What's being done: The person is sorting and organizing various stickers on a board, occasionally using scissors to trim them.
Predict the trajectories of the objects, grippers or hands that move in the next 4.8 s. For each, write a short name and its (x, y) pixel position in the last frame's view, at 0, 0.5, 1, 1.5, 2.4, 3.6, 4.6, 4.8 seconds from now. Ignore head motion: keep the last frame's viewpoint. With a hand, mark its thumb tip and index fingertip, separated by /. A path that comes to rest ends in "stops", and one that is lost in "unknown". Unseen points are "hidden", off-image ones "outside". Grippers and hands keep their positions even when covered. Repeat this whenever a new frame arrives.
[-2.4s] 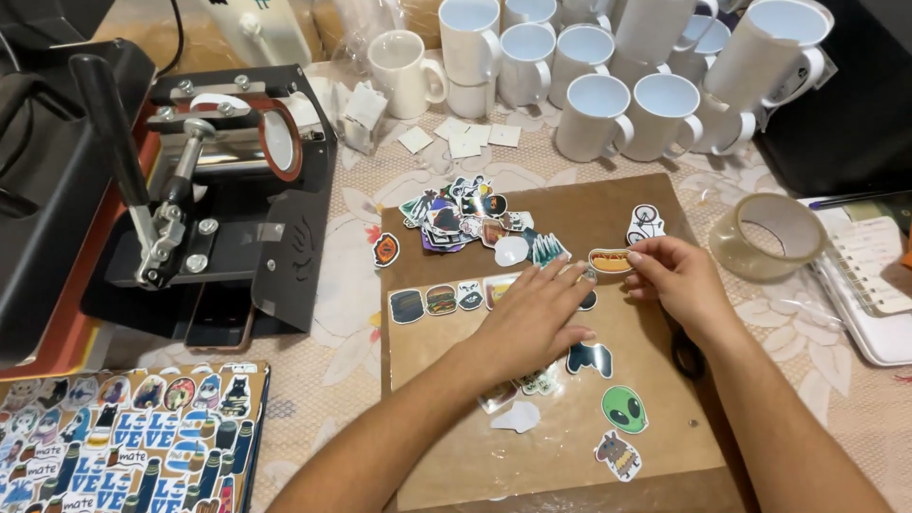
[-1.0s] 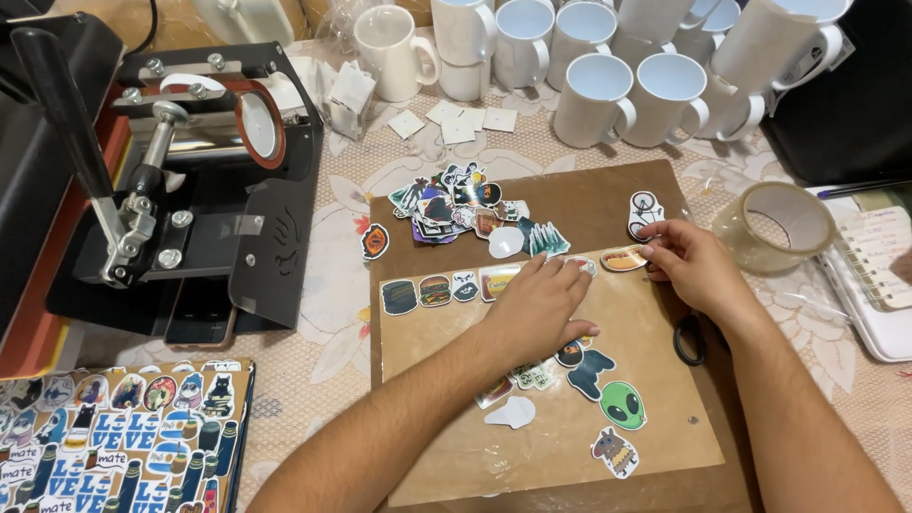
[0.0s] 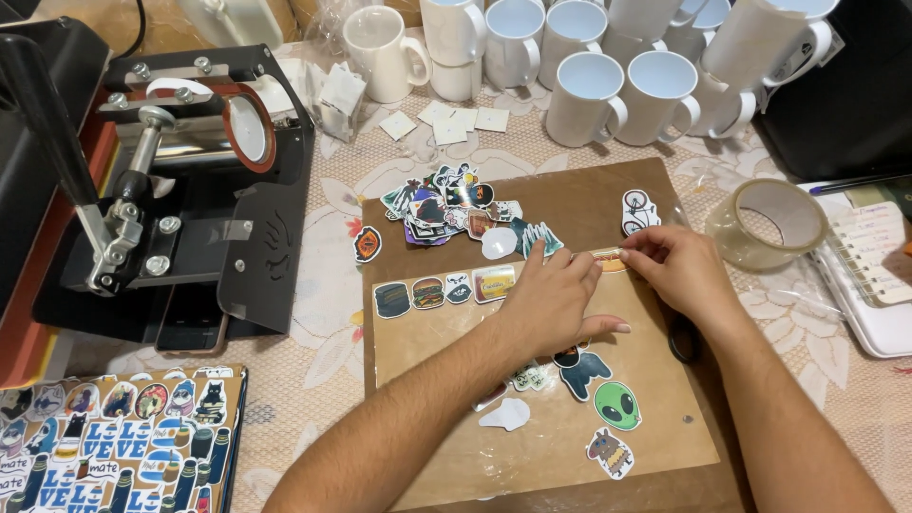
strip of clear tape: hidden hidden hidden hidden hidden (632, 321) (583, 357) (553, 363)
left hand: (625, 326)/(595, 269) (628, 331)/(595, 270) (638, 313)/(644, 238) (648, 315)/(653, 238) (216, 205)/(215, 236) (568, 369)/(564, 375) (522, 349)/(459, 248) (450, 355)/(450, 336)
right hand: (629, 255)/(627, 244) (623, 255)/(640, 238) (706, 220)/(734, 214) (683, 219)/(706, 215) (661, 227)/(672, 224) (709, 304)/(702, 291) (676, 368)/(664, 353) (637, 376)/(637, 363)

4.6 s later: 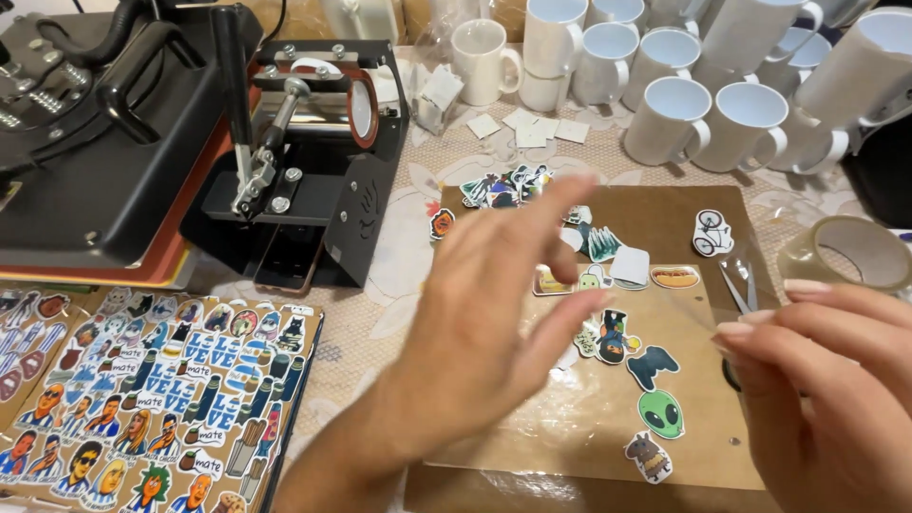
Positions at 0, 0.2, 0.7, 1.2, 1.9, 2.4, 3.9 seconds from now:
strip of clear tape: (663, 311) (635, 311) (625, 433) (624, 430) (623, 383) (619, 373) (627, 393)
left hand: (608, 297)/(580, 188) (553, 280)/(558, 262) (603, 469)/(581, 411) (612, 440)/(624, 458) (576, 427)/(601, 397) (593, 382)/(601, 297) (592, 390)/(612, 356)
right hand: (747, 341)/(738, 326) (707, 346)/(709, 335) (711, 434)/(713, 428) (652, 422)/(676, 442) (665, 404)/(655, 385) (647, 397)/(651, 374) (691, 464)/(652, 395)

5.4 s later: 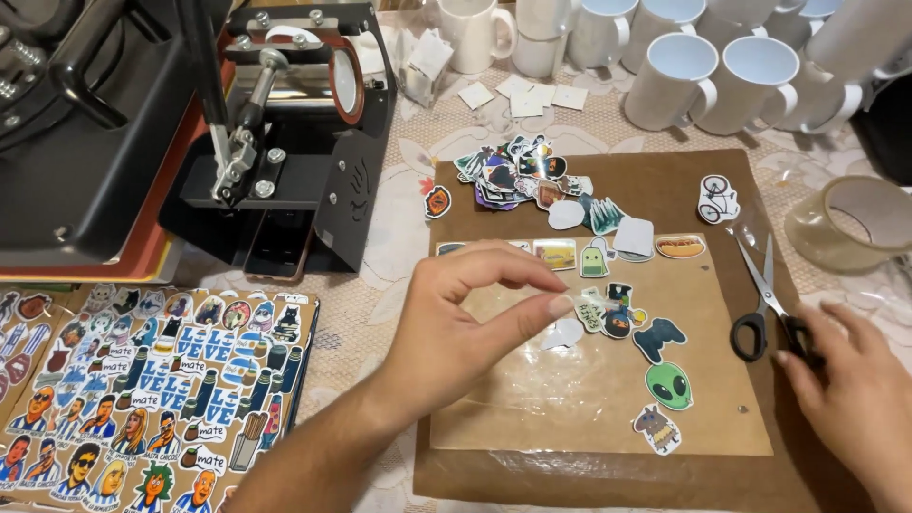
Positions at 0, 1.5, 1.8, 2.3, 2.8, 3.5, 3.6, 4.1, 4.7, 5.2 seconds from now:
black-handled scissors: (768, 295) (647, 405) (659, 404) (664, 378) (626, 383) (779, 333) stops
strip of clear tape: (579, 299) (635, 367) (651, 351) (630, 393) (599, 317) (509, 273) (510, 279) (476, 275) (437, 253) (461, 271)
left hand: (565, 302)/(562, 293) (619, 370)/(614, 356) (615, 366)/(632, 340) (604, 406)/(616, 401) (608, 337)/(612, 329) (502, 280)/(411, 181) (497, 288)/(404, 188) (468, 280)/(362, 182) (428, 261)/(326, 168) (456, 272)/(368, 180)
right hand: (787, 355)/(804, 305) (583, 453)/(601, 399) (591, 431)/(626, 422) (651, 379)/(664, 394) (631, 358)/(650, 359) (788, 377)/(820, 334) (786, 351)/(819, 319) (626, 249)/(627, 246) (530, 213)/(543, 202) (589, 138)/(584, 108)

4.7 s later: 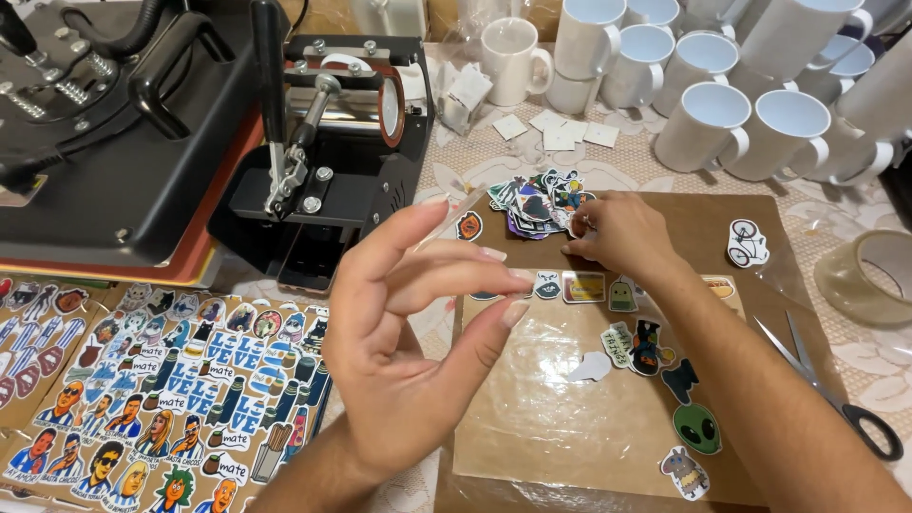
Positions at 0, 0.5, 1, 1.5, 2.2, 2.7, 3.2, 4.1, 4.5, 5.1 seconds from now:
strip of clear tape: (527, 295) (549, 314) (656, 394) (705, 442) (724, 496) hidden hidden hidden hidden hidden
reddish-brown teacup sticker: hidden (635, 174) (706, 348) (683, 392) (707, 425) (728, 427) (741, 438) (744, 377) (673, 399) (547, 323)
left hand: (513, 301)/(430, 208) (538, 313)/(467, 221) (650, 406)/(611, 298) (636, 469)/(664, 447) (675, 498)/(694, 485) (664, 421)/(700, 424) (682, 427)/(728, 433) (633, 439)/(659, 416) (636, 372)/(596, 261) (521, 288)/(478, 199)
right hand: (565, 248)/(579, 237) (634, 180)/(630, 152) (753, 390)/(699, 305) (741, 421)/(652, 346) (737, 442)/(641, 360) (776, 442)/(651, 366) (790, 465)/(665, 374) (699, 410)/(660, 376) (668, 394)/(604, 332) (559, 309)/(557, 310)

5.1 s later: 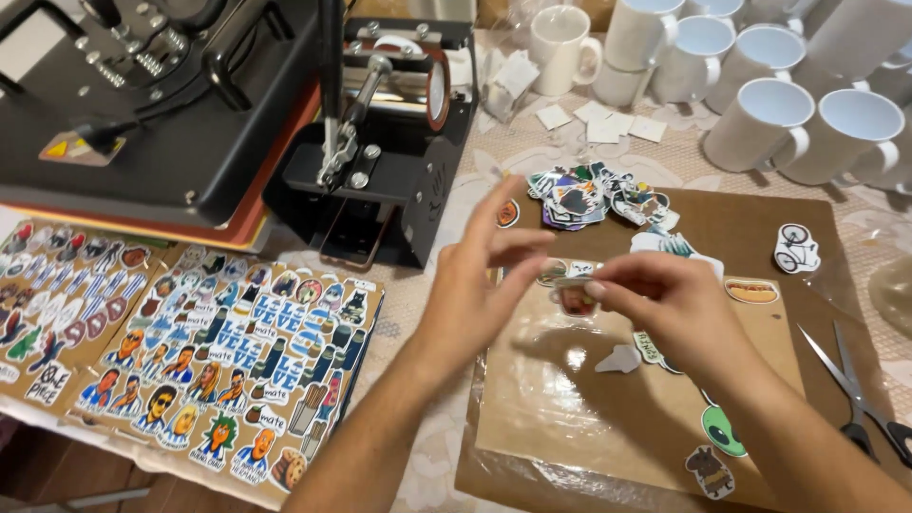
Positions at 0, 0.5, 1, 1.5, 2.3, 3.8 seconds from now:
black-handled scissors: (852, 392) (852, 392) (852, 392) (852, 392) (860, 410) (696, 456)
reddish-brown teacup sticker: (576, 298) (514, 305) (511, 300) (517, 300) (529, 300) (533, 299)
left hand: (554, 261)/(518, 175) (519, 366)/(481, 247) (520, 364)/(484, 251) (512, 363)/(515, 266) (505, 302)/(502, 282) (663, 429)/(669, 403)
right hand: (588, 289)/(585, 290) (524, 297)/(537, 281) (525, 297)/(539, 278) (525, 297)/(538, 272) (872, 456)/(892, 418) (686, 480)/(683, 491)

